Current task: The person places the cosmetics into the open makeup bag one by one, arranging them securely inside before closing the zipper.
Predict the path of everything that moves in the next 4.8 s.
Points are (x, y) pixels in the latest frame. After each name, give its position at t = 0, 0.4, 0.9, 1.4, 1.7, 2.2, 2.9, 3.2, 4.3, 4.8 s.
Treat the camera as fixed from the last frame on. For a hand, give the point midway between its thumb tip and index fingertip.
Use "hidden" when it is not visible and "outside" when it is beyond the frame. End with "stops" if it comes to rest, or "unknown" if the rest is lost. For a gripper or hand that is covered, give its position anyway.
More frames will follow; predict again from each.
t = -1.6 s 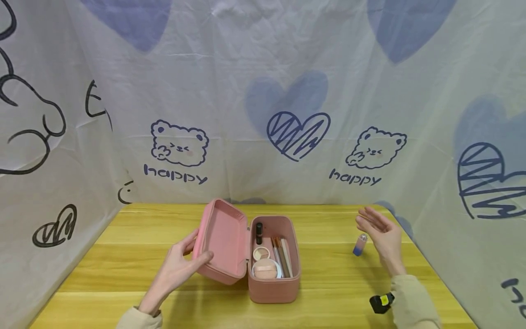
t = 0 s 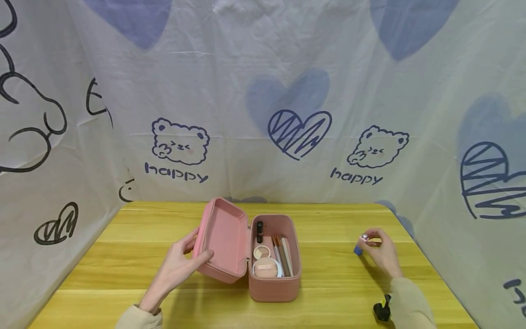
pink and blue lipstick tube: (361, 244) (360, 244) (352, 237) (339, 227) (334, 219) (323, 206) (292, 205) (284, 212) (270, 225) (269, 231)
right hand: (355, 234) (354, 234) (347, 227) (336, 219) (332, 212) (321, 200) (290, 199) (281, 205) (267, 215) (268, 220)

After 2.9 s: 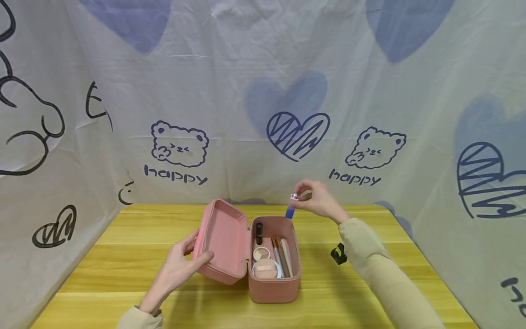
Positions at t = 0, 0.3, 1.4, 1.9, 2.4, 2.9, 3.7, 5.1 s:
pink and blue lipstick tube: (292, 206) (283, 213) (270, 226) (269, 232) stops
right hand: (290, 200) (281, 206) (267, 216) (268, 221) (268, 223) (268, 223) (267, 223) (277, 217)

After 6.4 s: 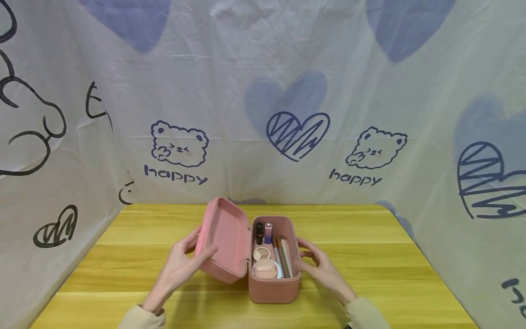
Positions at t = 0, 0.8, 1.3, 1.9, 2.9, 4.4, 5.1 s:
left hand: (210, 229) (210, 222) (223, 227) (237, 231) (243, 242) (258, 253) (255, 250)
right hand: (293, 246) (293, 247) (293, 243) (284, 237) (292, 239) (287, 259) (286, 247)

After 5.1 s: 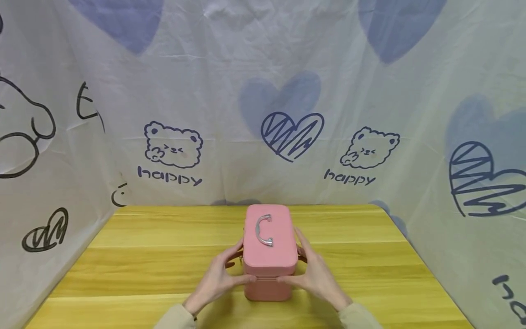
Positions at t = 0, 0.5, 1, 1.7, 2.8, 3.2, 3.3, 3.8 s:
left hand: (250, 251) (248, 250) (241, 254) (244, 255) (236, 259) (237, 256) (237, 256) (238, 262)

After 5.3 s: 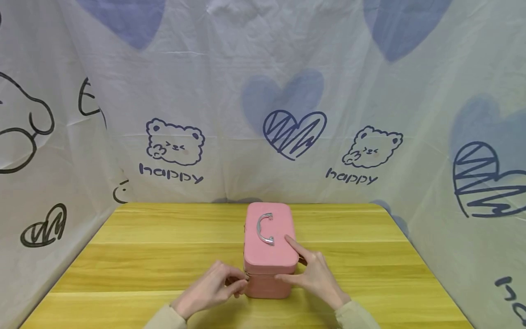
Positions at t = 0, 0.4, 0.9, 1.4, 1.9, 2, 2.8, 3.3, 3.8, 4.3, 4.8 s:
left hand: (245, 282) (255, 285) (268, 284) (269, 284) (267, 284) (265, 283) (248, 249) (248, 236) stops
right hand: (278, 251) (278, 251) (278, 251) (278, 251) (278, 251) (278, 251) (278, 251) (277, 250) (273, 248) (282, 261) (272, 278)

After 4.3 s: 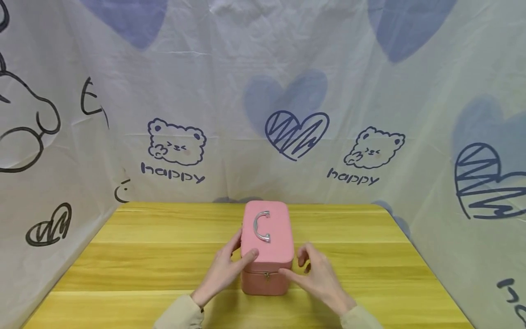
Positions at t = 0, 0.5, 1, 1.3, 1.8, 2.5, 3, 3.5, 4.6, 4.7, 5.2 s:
right hand: (284, 262) (274, 279) (273, 278) (270, 278) (270, 279) (275, 280) (273, 282) (270, 281) (296, 278) (296, 278) (300, 272)

